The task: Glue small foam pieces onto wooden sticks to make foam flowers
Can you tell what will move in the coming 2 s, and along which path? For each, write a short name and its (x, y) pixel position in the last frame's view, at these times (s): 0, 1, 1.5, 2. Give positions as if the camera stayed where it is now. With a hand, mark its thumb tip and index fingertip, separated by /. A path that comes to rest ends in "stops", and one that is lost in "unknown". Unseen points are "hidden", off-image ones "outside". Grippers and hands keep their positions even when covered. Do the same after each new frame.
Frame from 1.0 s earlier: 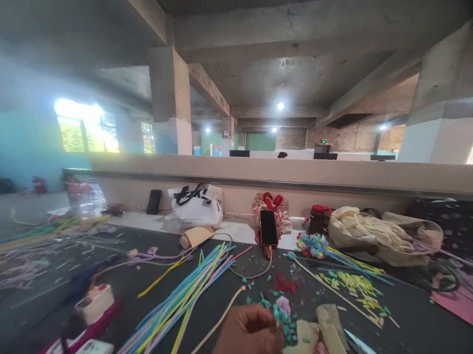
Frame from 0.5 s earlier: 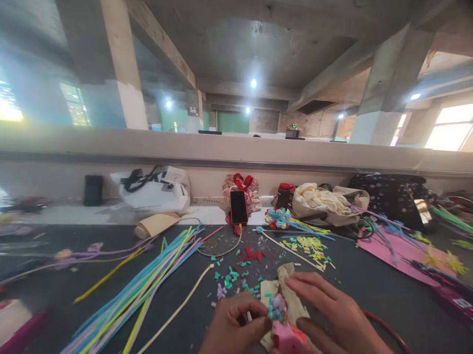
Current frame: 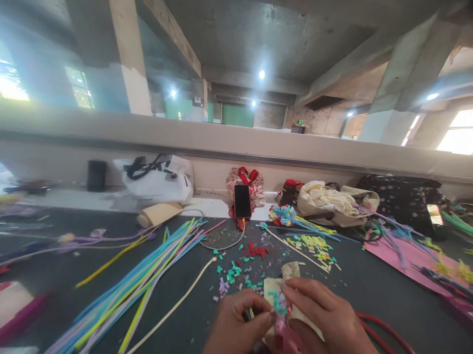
purple and teal foam flower on a stick: (280, 307) (263, 276) (254, 264) (240, 258)
left hand: (267, 318)/(274, 326) (269, 293)/(262, 300) unknown
right hand: (299, 318)/(284, 294) (290, 282)/(278, 267) (266, 299)/(259, 309) (277, 317)/(286, 330)

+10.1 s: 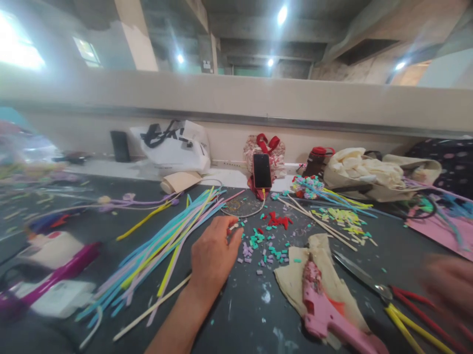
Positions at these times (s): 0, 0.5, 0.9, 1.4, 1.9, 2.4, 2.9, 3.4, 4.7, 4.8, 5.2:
long pale wooden stick: (182, 284) (178, 292) (187, 287) (188, 281) (191, 262) (202, 263) (219, 255) (227, 249) (212, 229) (219, 227) (206, 224)
left hand: (238, 231)/(237, 224) (231, 234)/(232, 233) (230, 240)/(233, 240) (256, 269)/(258, 264) (248, 259)/(255, 264) (230, 237)/(237, 238) (240, 236)/(245, 239) (236, 234)/(241, 234) (209, 220)/(214, 217) (215, 221)/(220, 218) (207, 222)/(210, 219)

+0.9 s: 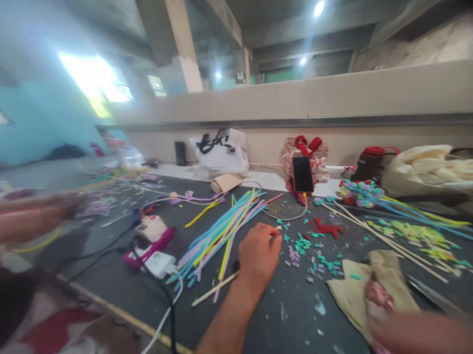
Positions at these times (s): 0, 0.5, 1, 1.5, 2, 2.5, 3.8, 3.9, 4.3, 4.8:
long pale wooden stick: (234, 276) (235, 271) (238, 254) (252, 256) (269, 251) (275, 247) (259, 227) (266, 225) (253, 221) (257, 225)
left hand: (274, 239)/(276, 239) (301, 273)/(302, 269) (294, 261)/(300, 267) (275, 236)/(280, 239) (288, 237)/(290, 240) (282, 234)/(286, 235) (255, 218)/(260, 216) (262, 219)/(266, 217) (252, 220)/(255, 217) (250, 217)/(256, 213)

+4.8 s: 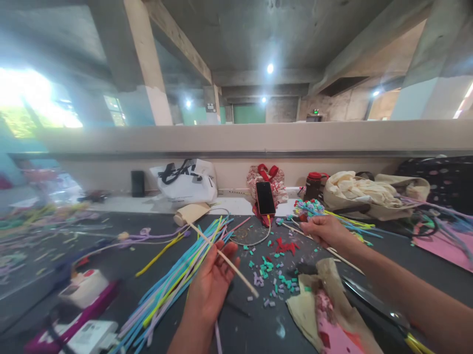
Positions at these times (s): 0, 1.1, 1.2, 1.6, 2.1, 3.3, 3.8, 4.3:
long pale wooden stick: (224, 257) (222, 285) (212, 284) (233, 261) (250, 252) (236, 260) stops
left hand: (217, 249)/(222, 245) (232, 271)/(232, 280) (221, 268)/(223, 274) (242, 251)/(242, 253) (256, 254)/(257, 253) (239, 245)/(244, 246) (242, 247)/(247, 249) (243, 247)/(248, 248)
right hand: (302, 223)/(313, 234) (311, 235)/(312, 240) (313, 240)/(312, 244) (375, 310)/(368, 315) (365, 325)/(356, 325) (284, 273)/(283, 281) (298, 292)/(301, 298) (315, 268)/(313, 276)

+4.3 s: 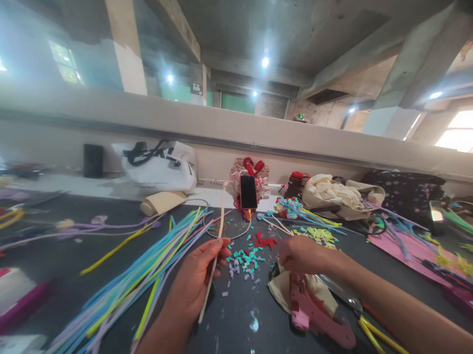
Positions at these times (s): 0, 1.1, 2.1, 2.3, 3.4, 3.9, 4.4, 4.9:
left hand: (223, 242)/(228, 244) (224, 243)/(229, 245) (225, 243)/(227, 245) (224, 244)/(228, 246) (225, 243)/(230, 247) (220, 240)/(224, 244) (231, 247)/(230, 239) (240, 251)/(238, 261)
right hand: (291, 263)/(288, 270) (272, 244)/(270, 243) (260, 238)/(255, 242) (264, 264)/(261, 270) (245, 231)/(240, 233) (243, 190)/(238, 193) (242, 230)/(240, 234) (255, 212)/(251, 215)

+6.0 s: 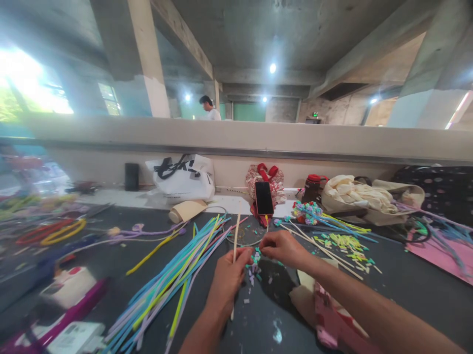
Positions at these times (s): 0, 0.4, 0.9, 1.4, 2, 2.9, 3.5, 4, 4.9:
long pale wooden stick: (235, 255) (217, 255) (207, 253) (212, 253) (211, 253) (201, 252) (237, 252) (245, 253) (278, 271)
left hand: (253, 250)/(254, 254) (227, 239)/(237, 246) (214, 236)/(226, 243) (220, 237)/(232, 246) (219, 238)/(230, 245) (208, 242)/(217, 240) (246, 245)/(254, 259) (252, 248)/(263, 269) (283, 283)/(296, 317)
right hand: (263, 253)/(261, 256) (261, 235)/(260, 231) (247, 229)/(247, 224) (253, 233)/(253, 228) (243, 250)/(241, 246) (232, 236)/(233, 232) (269, 235)/(269, 230) (266, 231)/(266, 232) (280, 212)/(278, 213)

